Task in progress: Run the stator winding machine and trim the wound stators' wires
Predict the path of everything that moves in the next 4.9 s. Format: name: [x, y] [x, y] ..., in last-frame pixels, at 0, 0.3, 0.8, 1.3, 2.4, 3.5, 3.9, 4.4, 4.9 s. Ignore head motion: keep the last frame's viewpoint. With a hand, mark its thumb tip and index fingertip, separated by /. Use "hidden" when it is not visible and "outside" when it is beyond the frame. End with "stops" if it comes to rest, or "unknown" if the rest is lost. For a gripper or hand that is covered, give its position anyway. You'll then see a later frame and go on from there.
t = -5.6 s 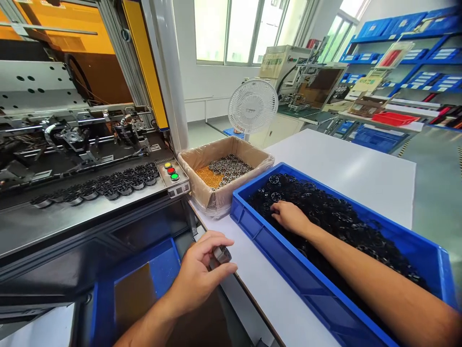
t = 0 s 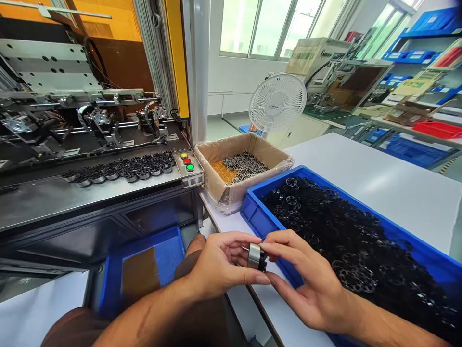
silver metal stator core: [254, 255] [253, 256] [252, 259] [257, 256] [239, 249] [252, 261] [251, 261] [251, 262] [252, 267]
black plastic stator end cap: [263, 259] [261, 260] [263, 263] [252, 258] [233, 249] [245, 259] [244, 260] [244, 260] [246, 264]
left hand: [271, 295]/[261, 246] [269, 297]/[258, 244] [267, 294]/[258, 249] [261, 266]/[267, 245] [253, 272]/[249, 236] [270, 296]/[263, 247] [269, 295]/[262, 247] [267, 297]/[261, 249] [270, 305]/[265, 251]
right hand: [275, 269]/[263, 250] [270, 267]/[261, 251] [270, 271]/[262, 251] [265, 262]/[260, 229] [290, 212]/[288, 215] [272, 273]/[262, 251] [271, 270]/[263, 251] [272, 271]/[264, 254] [271, 275]/[260, 257]

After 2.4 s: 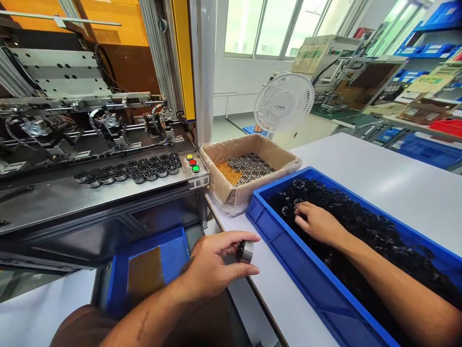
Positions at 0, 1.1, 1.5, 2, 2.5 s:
silver metal stator core: [247, 253] [260, 265] [260, 265] [260, 266] [261, 271]
black plastic stator end cap: [240, 252] [253, 263] [253, 263] [252, 264] [254, 268]
left hand: [261, 276]/[257, 239] [280, 302]/[271, 251] [279, 301]/[271, 251] [277, 302]/[270, 253] [280, 311]/[273, 255]
right hand: [298, 214]/[296, 218] [282, 278]/[271, 255] [280, 274]/[272, 255] [281, 276]/[273, 258] [280, 280]/[269, 261]

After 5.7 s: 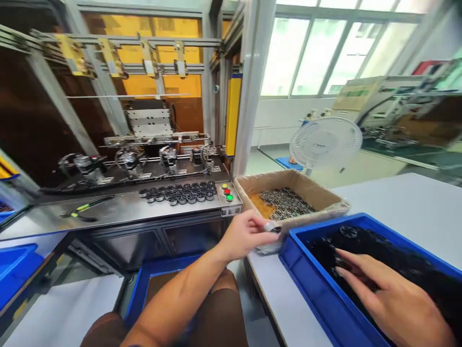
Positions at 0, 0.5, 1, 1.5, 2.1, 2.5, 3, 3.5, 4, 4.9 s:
silver metal stator core: [272, 227] [292, 299] [296, 302] [298, 308] [293, 307] [294, 296] [274, 298] [294, 302] [297, 310] [294, 314]
black plastic stator end cap: [337, 263] [323, 305] [308, 309] [308, 315] [305, 316] [288, 298] [267, 297] [285, 299] [288, 304] [286, 309]
black plastic stator end cap: hidden hidden hidden hidden hidden hidden hidden [313, 317] [310, 318] [305, 322]
left hand: [280, 238]/[270, 229] [308, 331]/[305, 286] [318, 343]/[307, 288] outside/[313, 297] [316, 346]/[311, 300] [300, 309]/[305, 284] [292, 320]/[292, 282] [315, 342]/[308, 290] outside/[311, 298] outside/[310, 305]
right hand: [341, 269]/[337, 254] [331, 323]/[323, 303] [326, 329]/[314, 299] [328, 330]/[309, 306] [325, 331]/[307, 303] [327, 284]/[320, 263] [365, 283]/[368, 283] [321, 330]/[319, 308] [322, 331]/[309, 306] [321, 342]/[308, 313]

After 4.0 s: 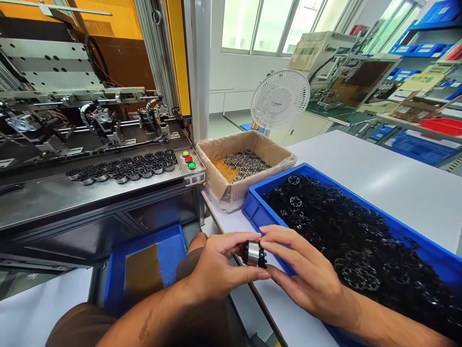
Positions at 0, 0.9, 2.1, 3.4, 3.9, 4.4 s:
silver metal stator core: [253, 254] [251, 258] hidden [164, 202] hidden hidden
left hand: [272, 283]/[264, 240] [271, 294]/[264, 246] [255, 248]/[255, 223] [164, 209]/[162, 200] [118, 189]/[115, 178] outside
right hand: [272, 263]/[263, 249] [271, 271]/[261, 254] [276, 247]/[265, 230] [271, 250]/[257, 235] unknown

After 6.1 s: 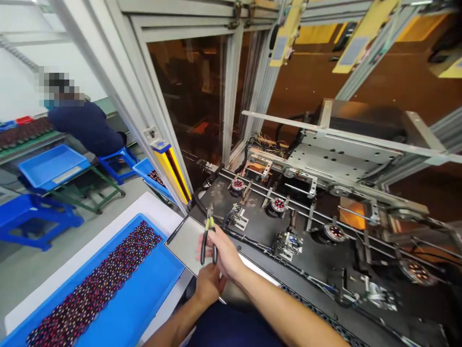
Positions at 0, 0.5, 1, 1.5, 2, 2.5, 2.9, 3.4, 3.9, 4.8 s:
black and green wire cutters: [209, 234] [221, 195] [222, 194] [223, 194] [258, 222] [266, 220] [268, 220] [337, 261] [338, 258] [437, 326]
right hand: [207, 230]/[204, 227] [220, 187]/[217, 189] [222, 187]/[218, 189] [222, 185]/[217, 187] [260, 214]/[255, 217] [270, 213]/[264, 213] [270, 211]/[262, 214] [344, 260]/[333, 254] [344, 256]/[332, 253] [448, 322]/[426, 312]

